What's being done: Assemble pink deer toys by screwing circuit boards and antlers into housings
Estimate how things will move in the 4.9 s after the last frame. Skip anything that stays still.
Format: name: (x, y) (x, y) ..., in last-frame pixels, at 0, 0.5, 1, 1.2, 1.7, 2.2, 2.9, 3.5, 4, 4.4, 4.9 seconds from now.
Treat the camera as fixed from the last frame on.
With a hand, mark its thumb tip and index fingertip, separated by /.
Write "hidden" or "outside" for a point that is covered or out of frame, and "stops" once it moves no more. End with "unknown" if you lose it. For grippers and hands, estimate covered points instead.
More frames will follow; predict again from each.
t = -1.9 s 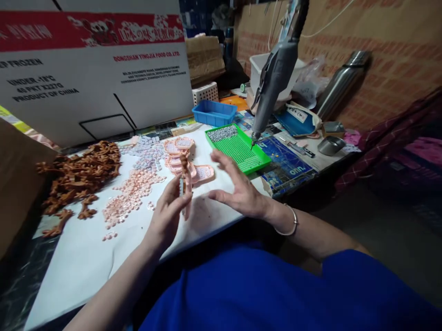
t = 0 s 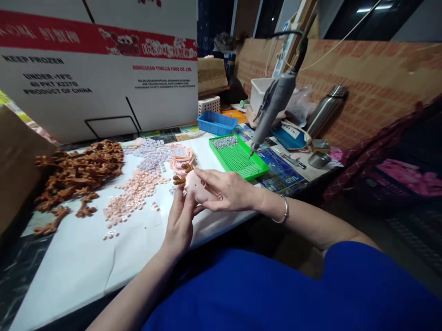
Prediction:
pink deer toy with brown antlers: (197, 188) (207, 203) (213, 207) (216, 209) (223, 209) (215, 200) (214, 202) (191, 191) (211, 188) (238, 196) (233, 199)
gray electric screwdriver: (274, 106) (274, 106) (274, 106) (274, 106) (274, 106) (274, 106) (274, 106) (274, 106) (274, 106) (270, 113) (274, 118)
left hand: (194, 189)/(194, 178) (207, 212)/(201, 197) (208, 212)/(202, 202) (212, 215)/(204, 205) (220, 210)/(209, 208) (215, 206)/(204, 196) (209, 204)/(207, 203) (203, 194)/(188, 188) (214, 181)/(207, 179) (245, 183)/(236, 186) (241, 185)/(227, 184)
right hand: (199, 201)/(191, 172) (209, 200)/(204, 192) (214, 207)/(208, 202) (214, 205)/(211, 202) (214, 199)/(217, 206) (219, 199)/(210, 190) (218, 200)/(214, 194) (209, 205)/(203, 187) (256, 139)/(257, 126) (244, 131)/(247, 127) (241, 135)/(250, 134)

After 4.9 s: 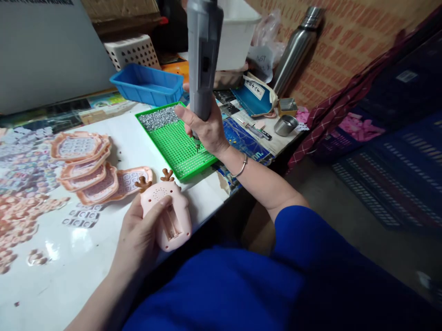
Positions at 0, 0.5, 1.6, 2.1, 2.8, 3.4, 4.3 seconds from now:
pink deer toy with brown antlers: (166, 214) (164, 215) (166, 223) (170, 216) (170, 216) (169, 224) (174, 244)
gray electric screwdriver: (203, 60) (199, 49) hidden (211, 52) hidden hidden (212, 67)
left hand: (172, 193)/(163, 187) (172, 193)/(162, 186) (174, 200)/(163, 188) (176, 199)/(168, 190) (178, 201)/(166, 189) (173, 203)/(169, 186) (181, 258)/(186, 235)
right hand: (167, 103)/(183, 100) (163, 82)/(181, 95) (69, 210)/(126, 159) (174, 87)/(197, 95) (132, 79)/(174, 107) unknown

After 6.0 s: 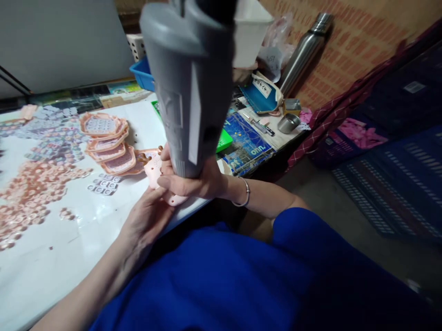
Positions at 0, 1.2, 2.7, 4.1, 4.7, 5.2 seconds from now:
pink deer toy with brown antlers: (164, 179) (171, 178) (169, 185) hidden (55, 283) (84, 262)
gray electric screwdriver: (191, 92) (230, 34) (158, 75) (169, 100) stops
left hand: (174, 182)/(166, 159) (169, 178)/(176, 164) (182, 183)/(173, 168) unknown
right hand: (139, 189)/(161, 154) (176, 73)/(181, 53) (120, 173)/(132, 136) (14, 310)/outside (62, 287)/(62, 259) (61, 280)/(73, 261)

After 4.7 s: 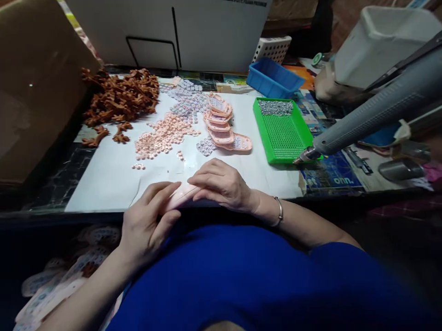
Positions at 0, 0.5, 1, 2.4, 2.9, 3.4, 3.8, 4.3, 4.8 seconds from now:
pink deer toy with brown antlers: (181, 196) (195, 193) (28, 299) hidden hidden hidden hidden hidden hidden
peach housing with wired circuit board: hidden hidden hidden hidden (205, 130) (219, 147) (228, 150) (245, 154) (255, 160)
left hand: (178, 204)/(182, 187) (194, 202)/(197, 188) (67, 259)/(74, 261) unknown
right hand: (191, 201)/(186, 184) (197, 196)/(191, 188) (220, 177)/(212, 174) (215, 168)/(206, 171) (232, 171)/(218, 162) (242, 181)/(240, 167) (229, 178)/(231, 161) (254, 171)/(261, 144) (259, 167)/(268, 146)

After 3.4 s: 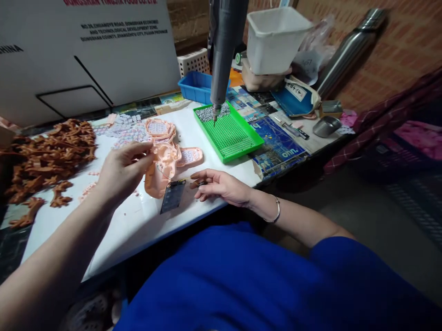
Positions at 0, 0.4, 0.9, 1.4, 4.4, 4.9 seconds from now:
peach housing with wired circuit board: (162, 170) (170, 170) (184, 169) (198, 169) hidden hidden
left hand: (155, 156)/(155, 151) (161, 157)/(157, 152) (174, 164)/(168, 154) (194, 172)/(183, 165) outside outside
right hand: (195, 193)/(191, 180) (182, 196)/(180, 177) (196, 181)/(197, 154) (204, 174)/(208, 151) (180, 196)/(172, 208) (179, 194)/(178, 203)

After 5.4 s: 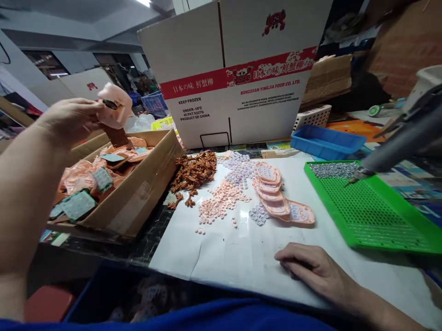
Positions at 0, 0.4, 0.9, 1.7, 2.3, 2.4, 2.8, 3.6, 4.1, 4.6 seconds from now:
pink housing shell: (115, 106) (248, 173) (322, 246) (314, 265) (320, 277) (321, 287) (303, 276) (310, 276) (348, 308) (323, 283)
green circuit board with wires: (116, 135) (210, 194) (240, 222) (279, 259) (273, 264) (274, 270) (276, 268) (294, 273) (311, 269) (332, 247)
left hand: (109, 107)/(113, 114) (224, 174)/(207, 172) (293, 251)/(293, 253) (287, 277)/(295, 260) (278, 278)/(287, 246) (276, 283)/(290, 251) (274, 280)/(289, 245) (291, 282)/(310, 242) (305, 280)/(350, 255) (326, 280)/(306, 269)
right hand: (282, 257)/(272, 263) (287, 256)/(280, 240) (310, 276)/(309, 252) (312, 291)/(306, 282) (325, 310)/(310, 293) (329, 297)/(315, 281) (315, 272)/(312, 269) (318, 272)/(318, 279) (300, 255)/(291, 244) (329, 253)/(334, 251)

